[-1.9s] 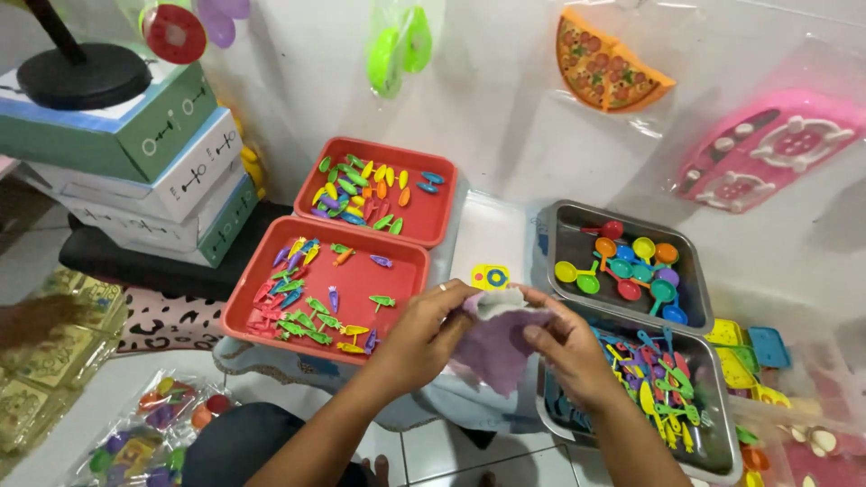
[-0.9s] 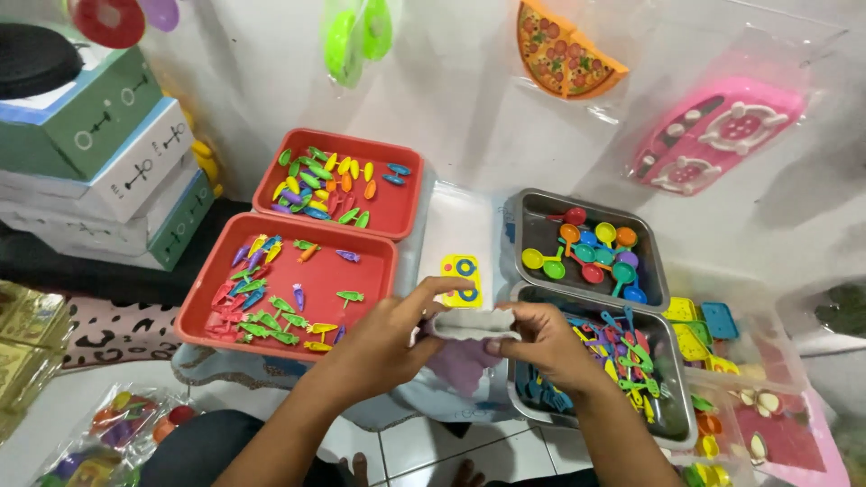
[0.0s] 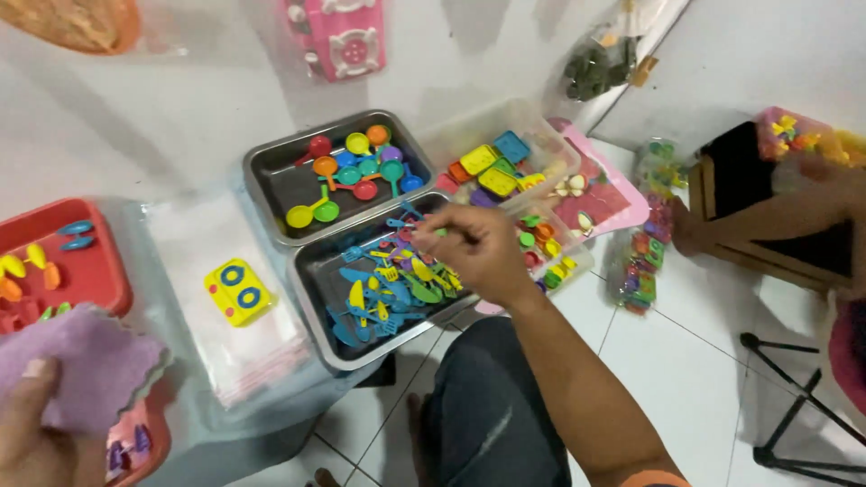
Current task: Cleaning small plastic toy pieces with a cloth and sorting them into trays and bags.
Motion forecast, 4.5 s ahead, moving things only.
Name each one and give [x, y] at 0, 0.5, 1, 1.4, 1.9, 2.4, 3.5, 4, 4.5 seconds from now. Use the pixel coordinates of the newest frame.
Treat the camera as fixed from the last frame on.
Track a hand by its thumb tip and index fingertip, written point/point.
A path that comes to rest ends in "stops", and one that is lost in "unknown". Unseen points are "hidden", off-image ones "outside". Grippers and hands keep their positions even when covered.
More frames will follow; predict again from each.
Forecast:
purple cloth: [78, 365] [101, 348] [121, 331] [90, 327] [95, 335] [113, 377] [210, 358] [208, 348] [186, 342]
small green toy pot: hidden [529, 240] hidden hidden hidden [137, 327] [191, 326] [160, 360] [197, 339]
right hand: [427, 243]/[426, 241] [544, 263]/[545, 250] [519, 245]/[523, 232] [526, 232]/[534, 223] [192, 329]/[160, 271] [183, 349]/[142, 299] [213, 356]/[211, 322] [189, 390]/[155, 338] [223, 360]/[191, 320]

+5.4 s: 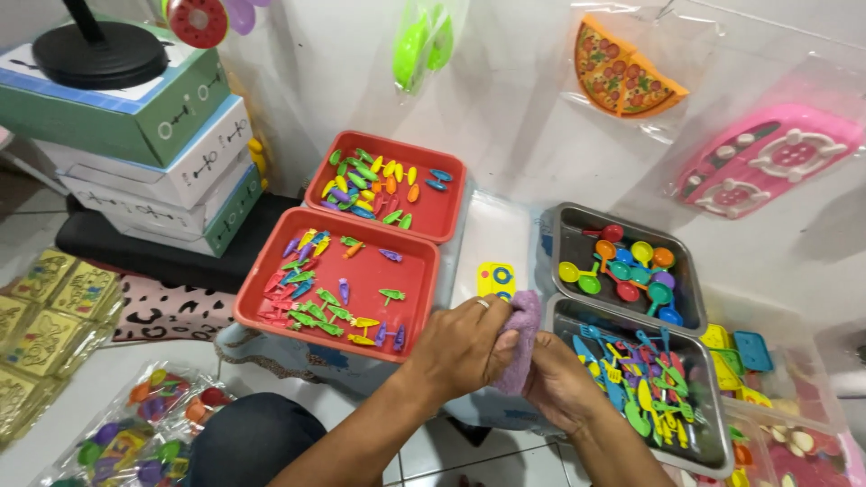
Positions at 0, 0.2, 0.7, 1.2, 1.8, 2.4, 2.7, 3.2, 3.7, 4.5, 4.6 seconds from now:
purple cloth: [520, 341] [522, 346] [468, 269] [416, 251] [399, 245] [414, 261] [436, 277] [467, 280] [474, 296] [476, 302] [478, 305]
small green toy pot: hidden hidden [568, 272] [513, 278] [518, 259] [515, 243] stops
left hand: [517, 331]/[508, 314] [514, 325]/[507, 318] [441, 243]/[468, 274] [361, 215]/[419, 214] [353, 210]/[402, 208] [408, 266]/[408, 251] [419, 270]/[432, 260] [453, 275]/[463, 267] [461, 281]/[474, 278] [468, 285]/[484, 286] [466, 285]/[481, 286]
right hand: [518, 336]/[496, 341] [518, 337]/[498, 340] [551, 289]/[565, 265] [494, 288]/[516, 254] [493, 275]/[519, 250] [572, 253]/[590, 244] [682, 326]/[688, 319] [626, 310]/[637, 318] [622, 281]/[608, 261] [689, 283]/[680, 266] [676, 291]/[667, 271]

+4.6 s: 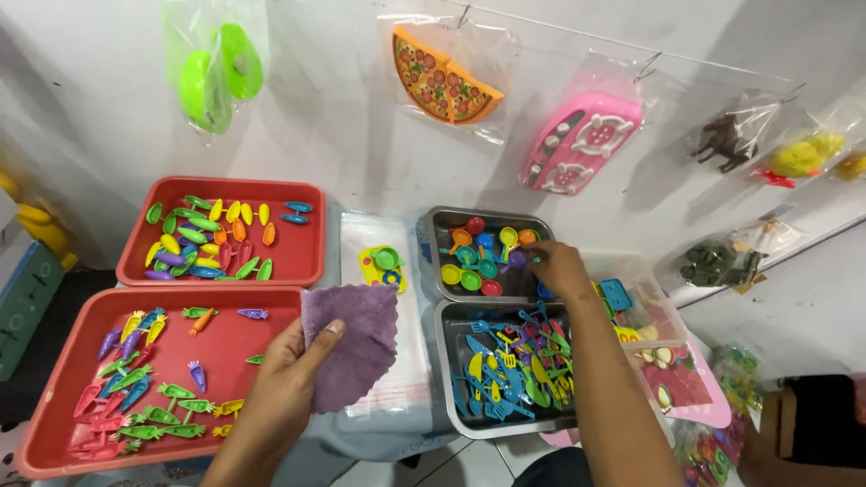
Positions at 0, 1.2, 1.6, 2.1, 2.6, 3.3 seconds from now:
purple cloth: [350, 344] [383, 357] [397, 348] [408, 360] [384, 353] [415, 379]
small purple toy pan: [518, 258] [386, 334] [417, 344] [409, 347] [381, 338] hidden
left hand: [331, 328]/[351, 322] [336, 345]/[388, 316] [383, 363]/[404, 337] [392, 360]/[394, 337] [374, 350]/[379, 336] [399, 392]/[403, 374]
right hand: [536, 269]/[526, 252] [400, 358]/[396, 335] [418, 349]/[415, 328] [410, 368]/[403, 339] [401, 364]/[388, 350] [440, 414]/[432, 410]

